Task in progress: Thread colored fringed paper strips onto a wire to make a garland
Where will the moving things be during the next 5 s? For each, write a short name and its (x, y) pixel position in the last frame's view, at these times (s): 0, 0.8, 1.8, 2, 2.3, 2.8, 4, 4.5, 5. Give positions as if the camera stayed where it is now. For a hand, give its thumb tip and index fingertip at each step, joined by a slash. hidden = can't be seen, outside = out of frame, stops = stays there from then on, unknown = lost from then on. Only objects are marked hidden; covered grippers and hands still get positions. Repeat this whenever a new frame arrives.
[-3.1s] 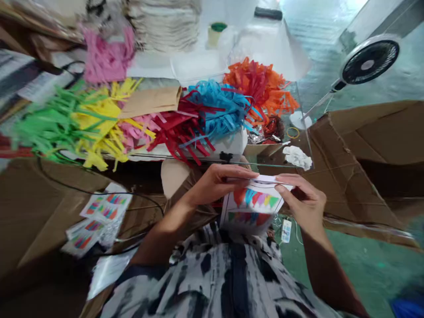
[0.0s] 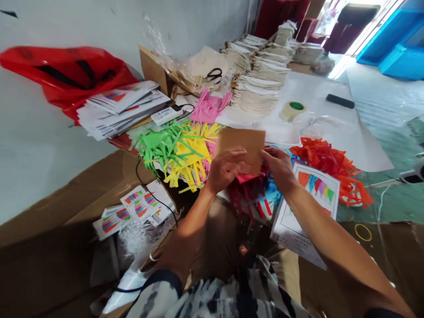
white packet with colorful tassel garland picture: (307, 210) (307, 210) (307, 210) (307, 210) (307, 210) (307, 210) (310, 209) (325, 215) (328, 289)
brown paper envelopes: (242, 150) (328, 199) (336, 235) (321, 236) (308, 230) (301, 234) (240, 150) stops
left hand: (242, 161)/(243, 149) (320, 163)/(323, 165) (356, 192)/(355, 181) (353, 218)/(343, 219) (356, 223)/(337, 225) (355, 226)/(335, 228) (306, 169)/(300, 153) (342, 200)/(325, 169) (338, 294)/(331, 259)
right hand: (259, 147)/(260, 152) (373, 227)/(368, 229) (395, 225)/(400, 215) (373, 229)/(375, 218) (359, 230)/(357, 221) (351, 232)/(351, 220) (340, 210)/(360, 204) (365, 232)/(406, 233) (354, 295)/(415, 299)

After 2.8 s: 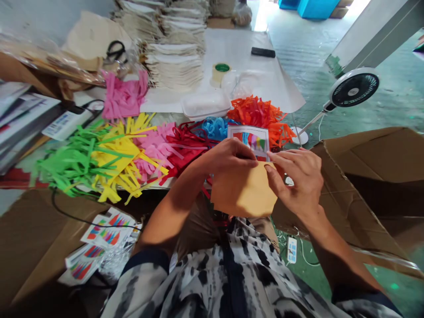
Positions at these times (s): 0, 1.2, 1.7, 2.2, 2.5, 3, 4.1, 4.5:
white packet with colorful tassel garland picture: (249, 141) (248, 164) (251, 165) (258, 223) (254, 248) (254, 242) (256, 243) (258, 243)
brown paper envelopes: (244, 188) (171, 135) stops
left hand: (262, 165)/(255, 173) (233, 130)/(226, 117) (251, 147)/(238, 125) (259, 222)/(254, 199) (257, 228)/(265, 214) (258, 217)/(263, 208) (265, 218)/(271, 209) (268, 219)/(272, 213)
right hand: (268, 170)/(264, 160) (265, 155)/(278, 144) (276, 165)/(299, 153) (272, 216)/(302, 198) (267, 230)/(301, 209) (285, 224)/(306, 210) (267, 213)/(271, 210) (269, 219)/(281, 201)

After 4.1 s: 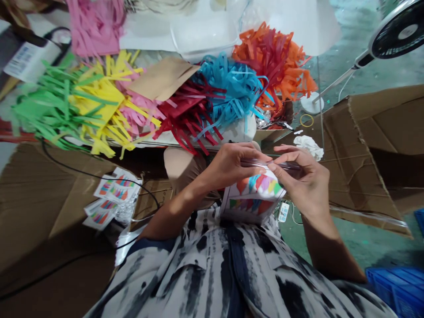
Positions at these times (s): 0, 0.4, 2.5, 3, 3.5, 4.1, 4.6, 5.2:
left hand: (266, 171)/(274, 162) (270, 171)/(275, 166) (204, 74)/(216, 63) (258, 80)/(258, 85) (244, 68)/(246, 68) (236, 56)/(255, 48) (232, 66)/(245, 65) (255, 111)/(260, 112)
right hand: (269, 166)/(274, 163) (270, 172)/(289, 151) unknown

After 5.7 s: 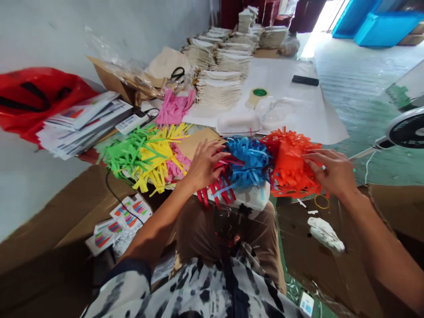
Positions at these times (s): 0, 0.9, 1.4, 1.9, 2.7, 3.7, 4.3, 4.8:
orange fringed paper strip: (292, 159) (288, 163) (339, 152) (412, 182) (265, 294) (274, 208) (268, 207) (270, 207)
left hand: (224, 167)/(233, 156) (274, 151)/(268, 147) (265, 148)/(271, 146) (281, 142)/(284, 140) (312, 315)/(280, 284) (262, 222)/(273, 216) (255, 202)/(255, 202) (261, 198)/(254, 199)
right hand: (307, 160)/(302, 159) (301, 158)/(299, 158) (381, 144)/(384, 154) outside (319, 297)/(293, 227) (283, 218)/(284, 199) (282, 216)/(284, 218) (285, 213)/(286, 219)

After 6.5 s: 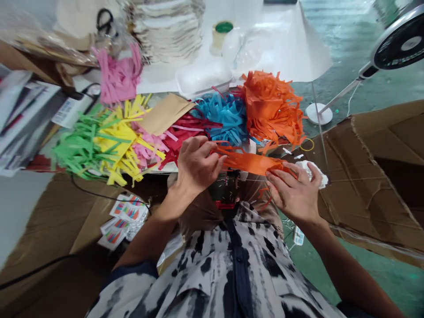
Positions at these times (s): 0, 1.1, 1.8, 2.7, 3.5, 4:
orange fringed paper strip: (252, 163) (255, 170) (254, 168) stops
left hand: (229, 159)/(221, 165) (248, 174)/(248, 176) (242, 165)/(236, 166) (246, 173)/(254, 176) (252, 166)/(247, 167) (247, 162)/(243, 165)
right hand: (270, 182)/(266, 176) (266, 183)/(265, 171) (270, 169)/(275, 175) (269, 182)/(264, 173) (272, 169)/(271, 169) (271, 164)/(274, 170)

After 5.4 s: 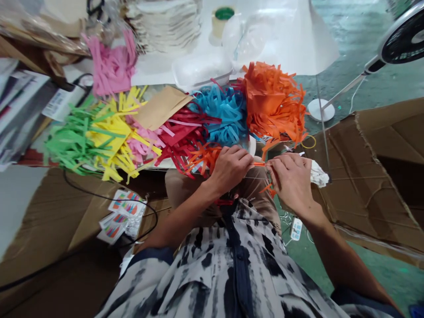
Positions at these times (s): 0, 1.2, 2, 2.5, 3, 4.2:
orange fringed paper strip: (259, 163) (257, 163) (261, 165) (244, 182) (231, 173) (185, 152)
left hand: (255, 164)/(250, 165) (249, 166)/(252, 164) (264, 170)/(260, 167) (257, 158)/(251, 160) (251, 143)/(245, 146) (184, 110)/(188, 110)
right hand: (268, 167)/(268, 167) (266, 173)/(260, 169) (272, 165)/(270, 164) (257, 149)/(258, 151) (247, 137)/(249, 142) (187, 71)/(191, 70)

